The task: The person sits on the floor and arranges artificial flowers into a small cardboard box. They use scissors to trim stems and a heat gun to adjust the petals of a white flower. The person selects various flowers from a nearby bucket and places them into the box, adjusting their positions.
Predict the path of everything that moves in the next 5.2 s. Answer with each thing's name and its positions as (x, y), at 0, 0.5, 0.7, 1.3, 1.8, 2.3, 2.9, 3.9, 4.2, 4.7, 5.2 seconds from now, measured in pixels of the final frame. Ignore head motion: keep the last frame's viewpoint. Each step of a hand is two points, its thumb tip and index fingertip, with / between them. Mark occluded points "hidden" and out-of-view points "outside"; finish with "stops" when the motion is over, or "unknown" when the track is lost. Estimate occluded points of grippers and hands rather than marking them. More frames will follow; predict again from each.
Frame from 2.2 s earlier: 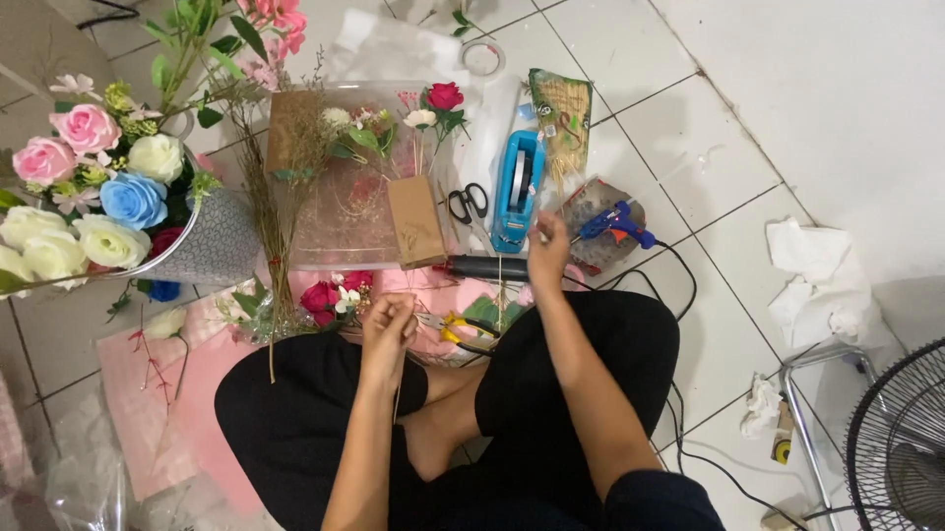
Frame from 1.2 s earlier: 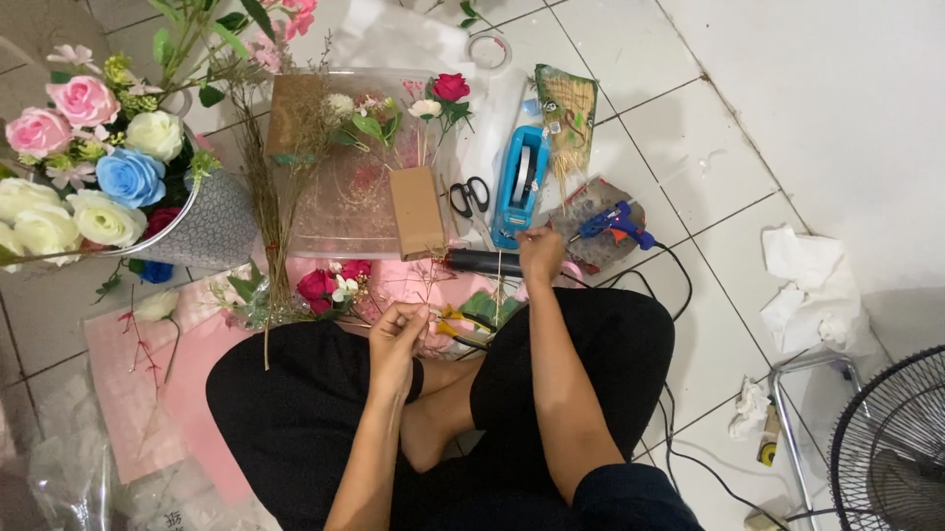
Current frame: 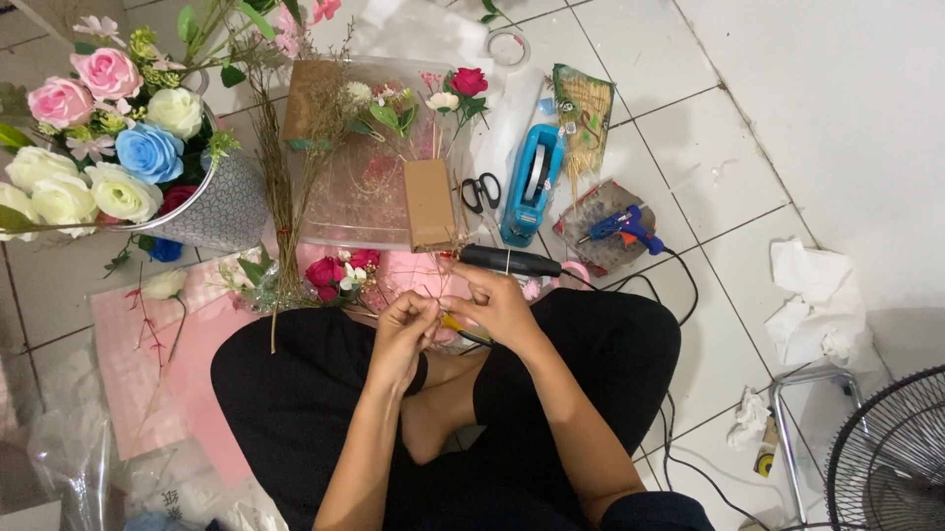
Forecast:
left hand: (434, 304)/(432, 313) (442, 313)/(440, 323) (448, 315)/(445, 319) (432, 309)/(436, 308) (440, 314)/(443, 309) (441, 315)/(449, 318) (438, 314)/(443, 324) (440, 302)/(444, 312) stops
right hand: (444, 306)/(441, 277) (447, 318)/(451, 308) (450, 311)/(453, 304) (435, 302)/(434, 292) (450, 307)/(454, 300) (447, 310)/(445, 300) (451, 308)/(451, 297) (455, 293)/(453, 288) (457, 295)/(457, 293) (449, 289)/(448, 279) (450, 297)/(452, 292)

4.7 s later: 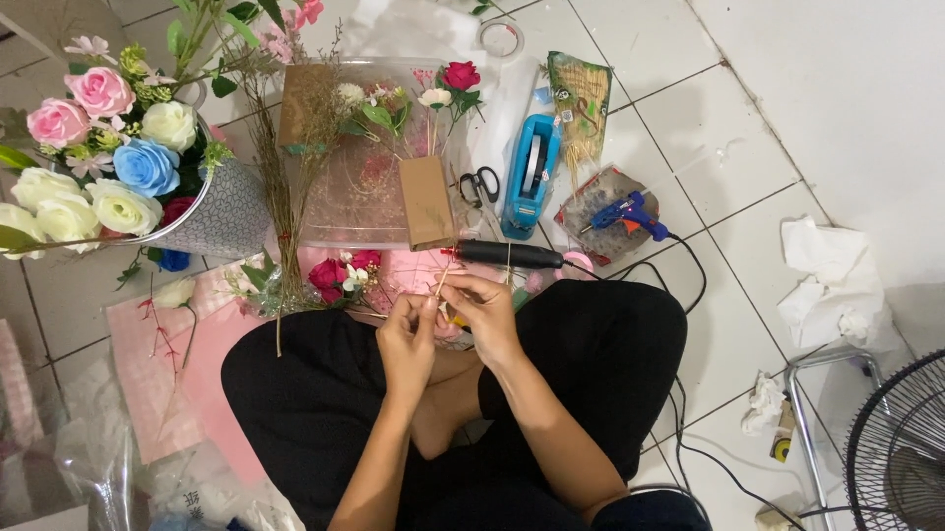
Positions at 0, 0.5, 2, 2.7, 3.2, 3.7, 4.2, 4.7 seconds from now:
yellow and black cutting pliers: (459, 320) (459, 320) (467, 322) (460, 304) (460, 307) (465, 309) (455, 305) (446, 297)
wooden skewer with dried sprig: (440, 288) (438, 302) (360, 240) (430, 252) (431, 258) (435, 259) (410, 260) (455, 245)
left hand: (432, 299)/(439, 312) (441, 308)/(443, 315) (376, 238)/(366, 241) (440, 248)/(431, 254) (427, 250)/(422, 257) (437, 255)/(432, 263) (419, 256)/(413, 262) (449, 236)/(440, 232)
right hand: (443, 288)/(442, 277) (445, 295)/(448, 289) (467, 361)/(458, 316) (449, 330)/(458, 315) (448, 333)/(447, 312) (451, 332)/(453, 318) (441, 324)/(450, 321) (456, 263)/(452, 249)

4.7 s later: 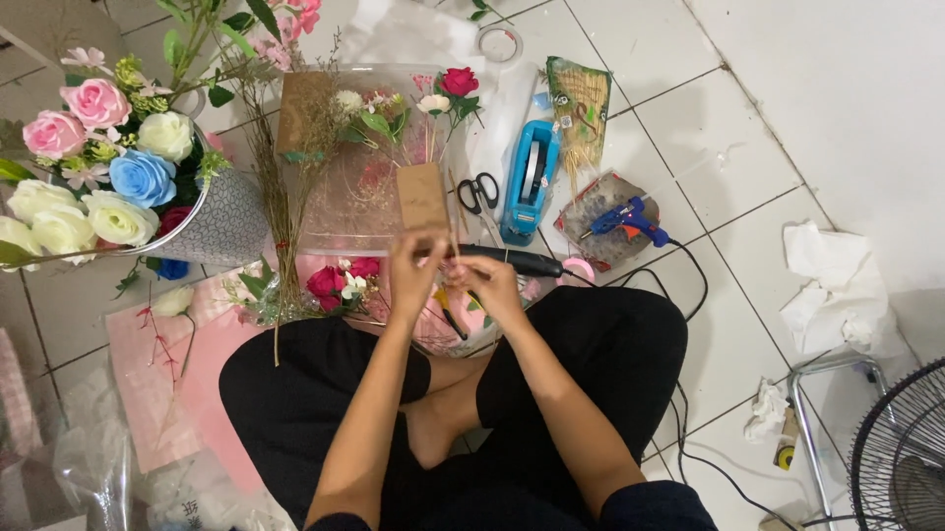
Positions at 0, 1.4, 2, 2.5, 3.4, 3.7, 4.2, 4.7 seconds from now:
small cardboard box with flowers: (422, 207) (451, 311) (445, 319) stops
wooden skewer with dried sprig: (453, 251) (471, 263) stops
left hand: (448, 242)/(439, 237) (462, 317)/(414, 274) (439, 312)/(436, 293) stops
right hand: (455, 269)/(451, 255) (469, 276)/(467, 274) (474, 273)/(476, 268) (461, 273)/(465, 269) (459, 277)/(461, 271) (460, 280)/(461, 273) (463, 274)/(465, 271) (464, 273)/(466, 272)

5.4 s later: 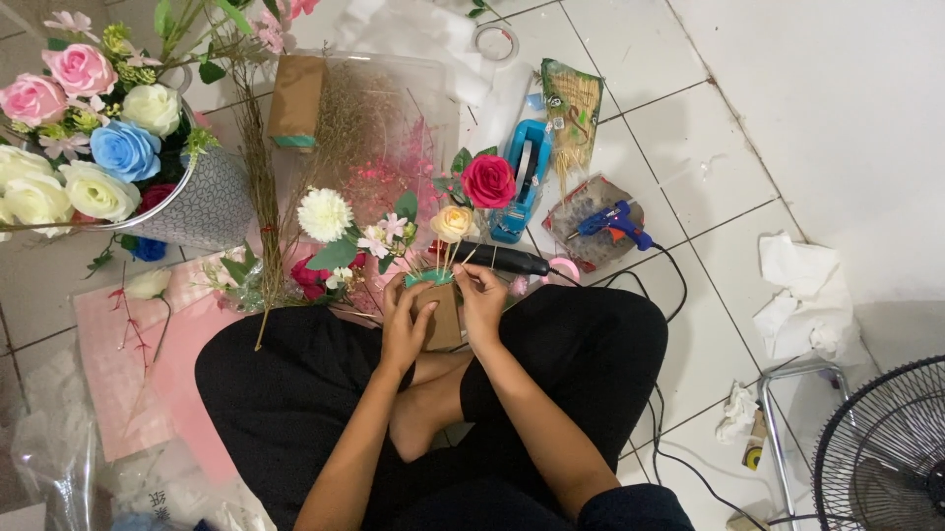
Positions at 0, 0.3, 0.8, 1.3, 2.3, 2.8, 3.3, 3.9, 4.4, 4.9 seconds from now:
small cardboard box with flowers: (437, 310) (437, 309) (431, 302) (448, 285) (397, 210) stops
thin dried flower sprig: hidden hidden hidden hidden hidden hidden (364, 281) (311, 253) (317, 252) (321, 249)
left hand: (435, 303)/(432, 283) (436, 303)/(434, 283) (428, 297)/(426, 280) (438, 274)/(428, 246) (374, 296)/(381, 279) (410, 301)/(415, 288) (402, 296)/(402, 294) (337, 274)/(337, 271) stops
right hand: (456, 267)/(459, 263) (466, 273)/(473, 261) (459, 278)/(463, 263) (444, 298)/(462, 255) (431, 322)/(428, 313) (432, 305)/(436, 300) (487, 263)/(479, 269) (423, 306)/(419, 301) (439, 285)/(437, 279) (474, 284)/(474, 285)

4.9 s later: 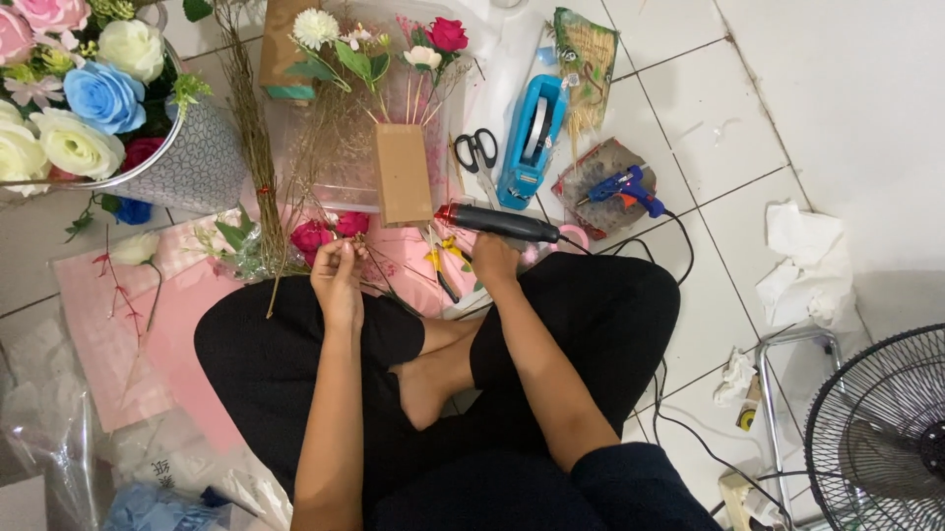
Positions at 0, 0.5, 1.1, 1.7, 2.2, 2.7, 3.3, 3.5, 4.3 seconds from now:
wooden skewer: (492, 236) (491, 230) (437, 255) (427, 251) (425, 254) (432, 259) (443, 255) (444, 256) (449, 269)
thin dried flower sprig: (322, 217) (382, 228) (413, 200) (435, 222) (434, 224) (441, 230) (461, 230) (466, 228) (489, 227)
left hand: (346, 243)/(346, 241) (384, 243)/(384, 241) (420, 234)/(422, 235) (420, 246)/(419, 248) (421, 254)/(423, 253) (432, 258)/(435, 257) (436, 257)/(436, 256) (438, 257)/(439, 256) (448, 278)/(447, 275)
right hand: (479, 254)/(479, 255) (482, 245)/(476, 233) (447, 282)/(440, 268) (553, 183)/(554, 176) (518, 199)/(523, 196) (522, 189)/(527, 193) (449, 263)/(450, 255) (447, 260)/(449, 254) (454, 272)/(456, 263)

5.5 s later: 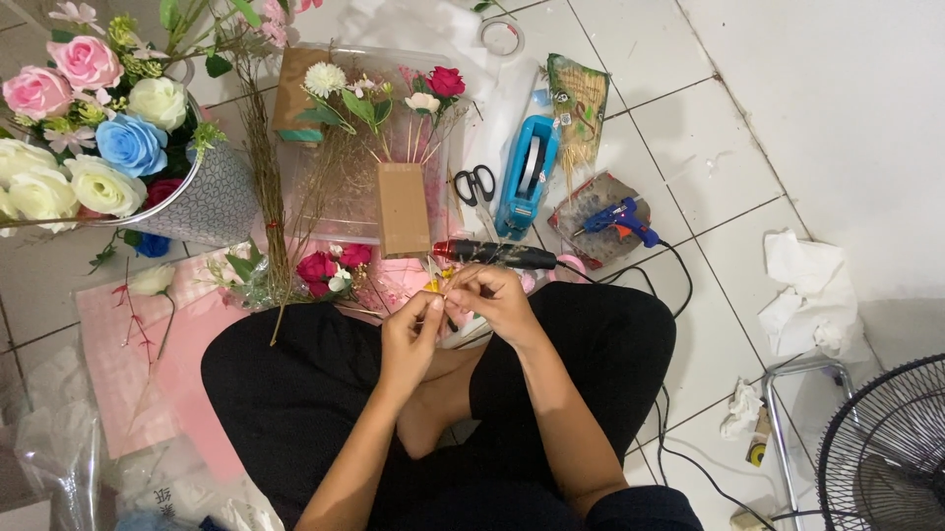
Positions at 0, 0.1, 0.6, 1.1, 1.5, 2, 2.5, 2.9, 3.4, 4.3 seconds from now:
small cardboard box with flowers: (403, 209) (403, 209) (403, 209) (403, 209) (403, 209) (403, 209) (405, 207) (429, 254) (450, 294) (442, 303)
wooden skewer: (442, 296) (439, 304) (443, 286) (453, 275) (449, 275) (414, 272) (386, 191) (411, 241) (394, 263) (386, 267)
thin dried flower sprig: (483, 258) (476, 258) (439, 283) (430, 304) (421, 300) (375, 273) (357, 155) (375, 205) (333, 247) (326, 247)
left hand: (443, 302)/(452, 314) (448, 305)/(441, 305) (435, 296)/(441, 313) (439, 288)/(442, 302) (442, 288)/(436, 288) (426, 287)/(431, 286) (386, 190)/(385, 188) (413, 238)/(409, 236) (381, 267)/(379, 265) (385, 267)/(381, 268)
right hand: (444, 294)/(460, 305) (450, 291)/(471, 307) (442, 289)/(440, 282) (446, 281)/(443, 273) (444, 276)/(444, 275) (425, 273)/(430, 265) (415, 175)/(424, 166) (431, 239)/(454, 185) (467, 290)/(472, 267) (456, 297)/(458, 275)

